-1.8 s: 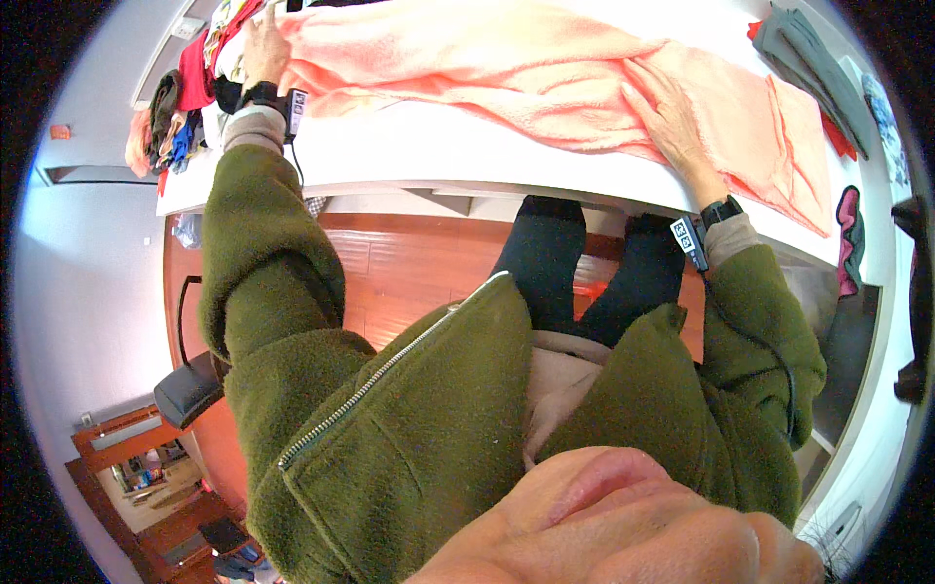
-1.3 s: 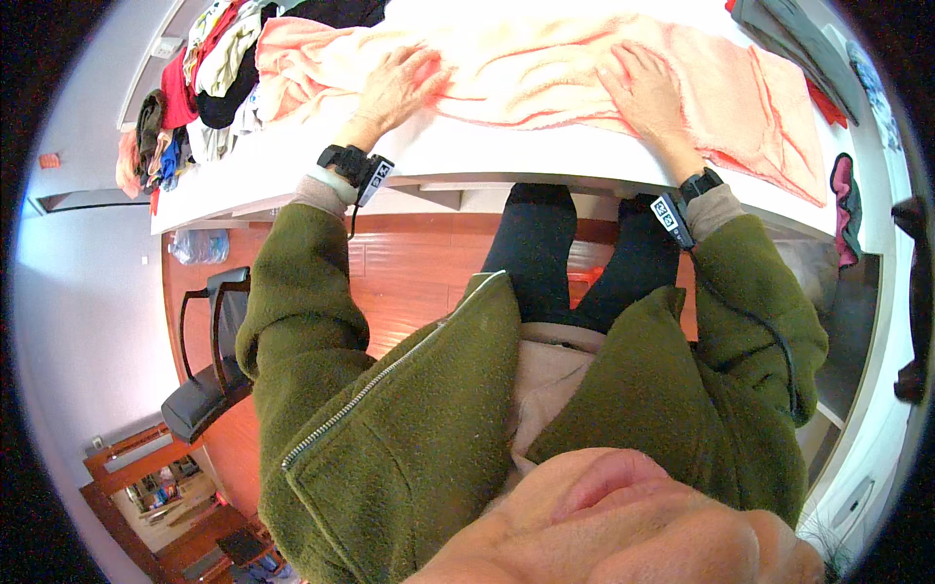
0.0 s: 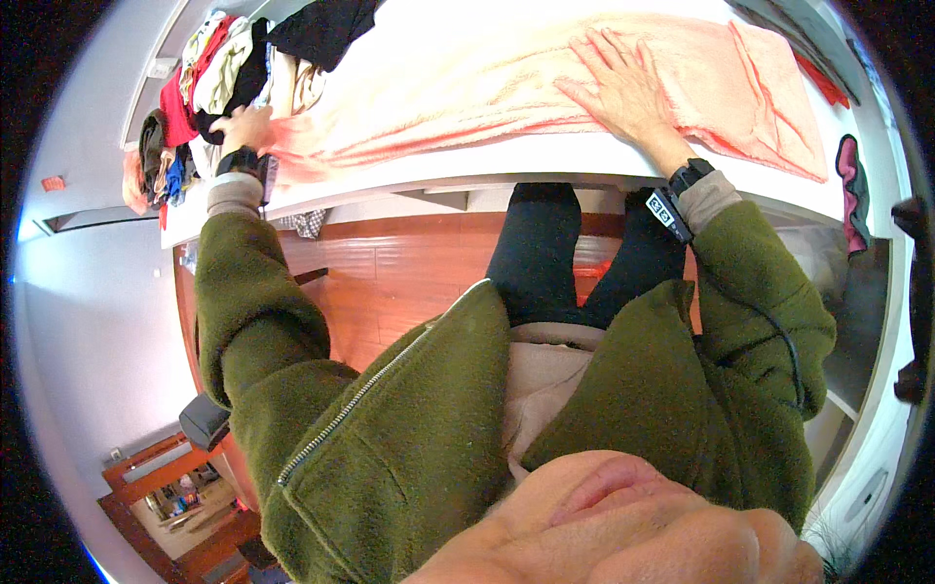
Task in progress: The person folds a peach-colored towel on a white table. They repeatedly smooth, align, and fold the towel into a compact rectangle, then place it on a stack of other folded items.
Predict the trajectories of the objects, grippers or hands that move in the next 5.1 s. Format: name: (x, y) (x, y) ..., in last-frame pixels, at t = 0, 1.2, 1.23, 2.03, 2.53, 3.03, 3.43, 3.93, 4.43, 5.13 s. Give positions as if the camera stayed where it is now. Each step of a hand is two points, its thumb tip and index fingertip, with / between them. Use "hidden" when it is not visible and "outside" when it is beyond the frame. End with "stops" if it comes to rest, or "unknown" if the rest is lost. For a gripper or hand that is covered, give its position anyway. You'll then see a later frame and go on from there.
peach-colored towel: (526, 85) (563, 62) (563, 62) (600, 63) (606, 61) (591, 67) (572, 67) (556, 72) stops
left hand: (273, 124)/(273, 111) (582, 123)/(559, 91) (581, 123)/(559, 91) (544, 85)/(541, 72) (645, 145)/(659, 130) (583, 123)/(551, 115) (577, 128)/(566, 108) (463, 133)/(455, 131) (476, 169)/(449, 160) (519, 8)/outside
right hand: (563, 85)/(575, 36) (582, 81)/(581, 43) (583, 76)/(581, 42) (666, 113)/(655, 85) (658, 101)/(653, 76) (650, 126)/(645, 83) (607, 114)/(587, 71) (585, 135)/(569, 88) (577, 90)/(580, 57) (557, 110)/(580, 55)

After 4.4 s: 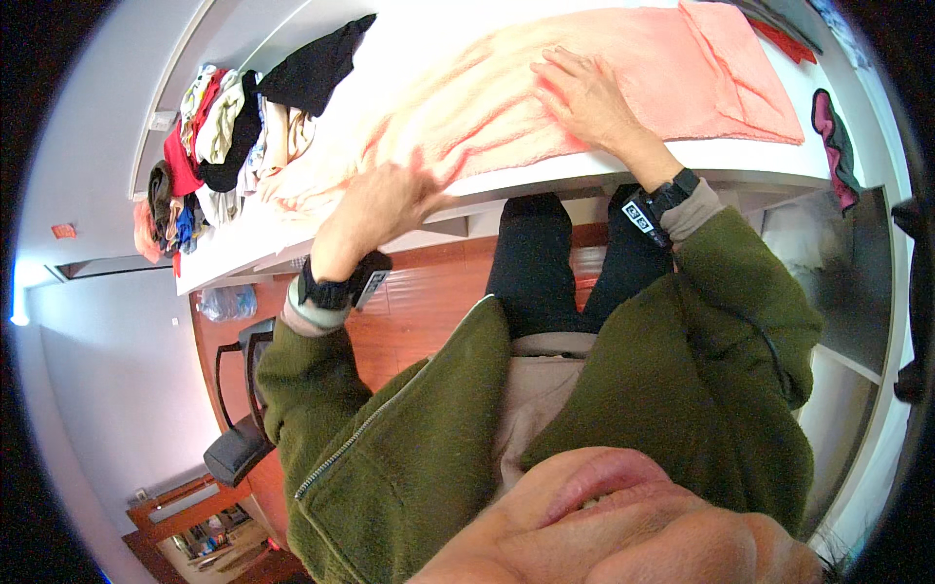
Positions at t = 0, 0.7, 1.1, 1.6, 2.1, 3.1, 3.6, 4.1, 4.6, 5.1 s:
peach-colored towel: (511, 96) (513, 93) (518, 101) (556, 92) (560, 87) (525, 107) (490, 118) (492, 125) (495, 130) (477, 130)
left hand: (450, 188)/(427, 184) (476, 34)/(466, 28) (536, 66)/(547, 43) (549, 107)/(539, 60) (541, 118)/(533, 64) (459, 131)/(436, 94) (443, 95)/(432, 81) (438, 64)/(435, 58) (484, 115)/(483, 88) (418, 126)/(414, 107)
right hand: (535, 101)/(534, 69) (520, 123)/(534, 68) (521, 125)/(537, 70) (580, 81)/(583, 55) (649, 70)/(658, 34) (658, 79)/(671, 54) (502, 117)/(510, 75) stops

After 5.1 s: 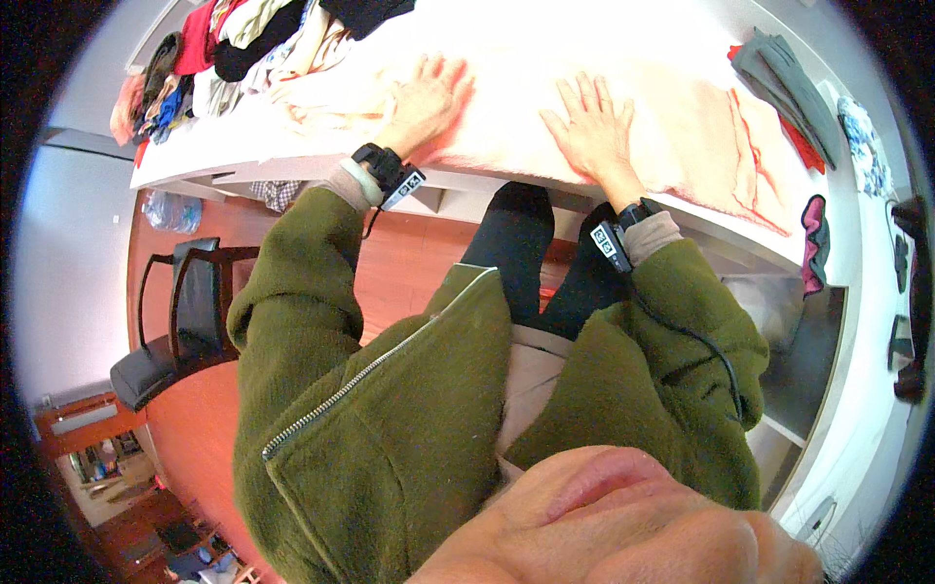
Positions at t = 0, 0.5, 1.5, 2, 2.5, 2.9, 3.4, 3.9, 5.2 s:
peach-colored towel: (508, 114) (501, 115) (574, 110) (559, 87) (592, 85) (598, 92) (605, 97) (577, 109) (541, 115)
left hand: (456, 88)/(459, 70) (336, 81)/(329, 77) (472, 123)/(475, 78) (636, 165)/(651, 112) (696, 180)/(716, 151) (710, 199)/(729, 166) (703, 201)/(717, 158) (685, 187)/(679, 118) (626, 187)/(632, 118)

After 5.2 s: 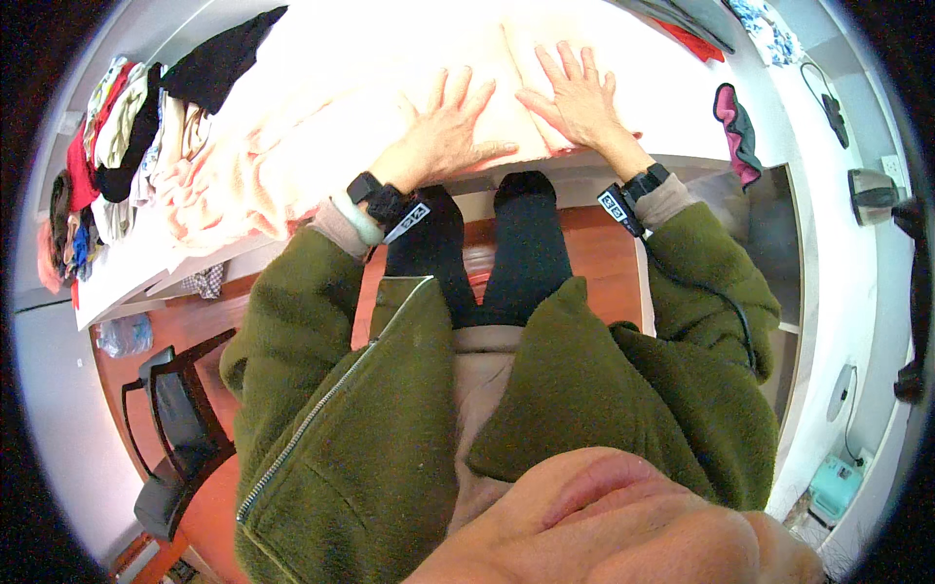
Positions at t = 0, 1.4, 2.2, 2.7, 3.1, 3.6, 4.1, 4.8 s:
peach-colored towel: (402, 117) (431, 98) (390, 102) (428, 103) (468, 99) (480, 104) (475, 98) (470, 100)
right hand: (520, 99)/(539, 47) (666, 85)/(672, 86) (480, 91)/(501, 45) (497, 100)/(506, 54) (599, 96)/(612, 57) (636, 107)/(639, 70) (663, 115)/(648, 97) (642, 99)/(648, 65)

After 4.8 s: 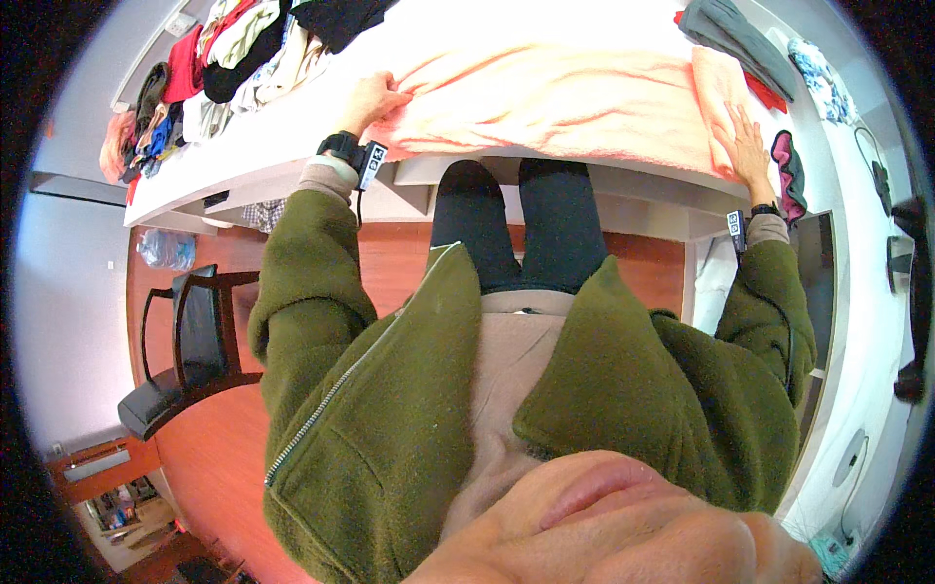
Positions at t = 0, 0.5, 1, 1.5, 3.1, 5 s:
peach-colored towel: (570, 102) (558, 96) (558, 108) (554, 100) (554, 59) (581, 43)
left hand: (409, 92)/(393, 94) (382, 42)/(367, 50) (394, 100)/(379, 81) (413, 151)/(411, 134) (505, 105)/(494, 94) (532, 110)/(526, 112)
right hand: (714, 137)/(723, 108) (713, 148)/(718, 116) (712, 130)/(732, 101) (471, 166)/(461, 119) outside outside

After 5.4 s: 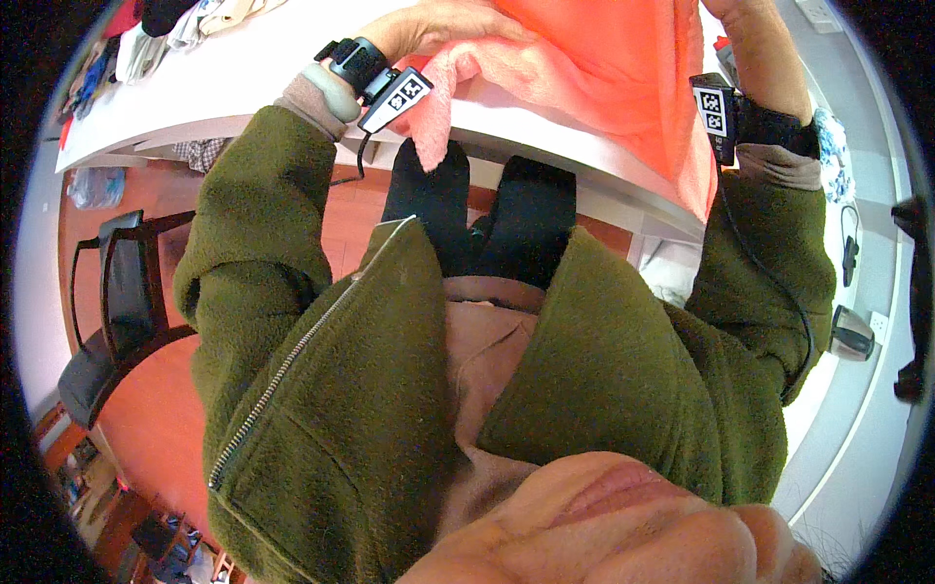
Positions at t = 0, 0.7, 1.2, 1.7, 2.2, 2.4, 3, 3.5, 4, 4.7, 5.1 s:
peach-colored towel: (606, 61) (619, 68) (617, 60) (603, 63) (559, 50) (547, 44) (513, 47) (509, 48) (519, 59) (503, 68) (509, 71)
left hand: (495, 34)/(510, 37) (583, 54)/(586, 52) (525, 75)/(524, 70) (579, 24)/(587, 12) (500, 16)/outside (455, 9)/outside (383, 26)/(366, 13) outside (406, 48)/(399, 35) outside (403, 24)/outside

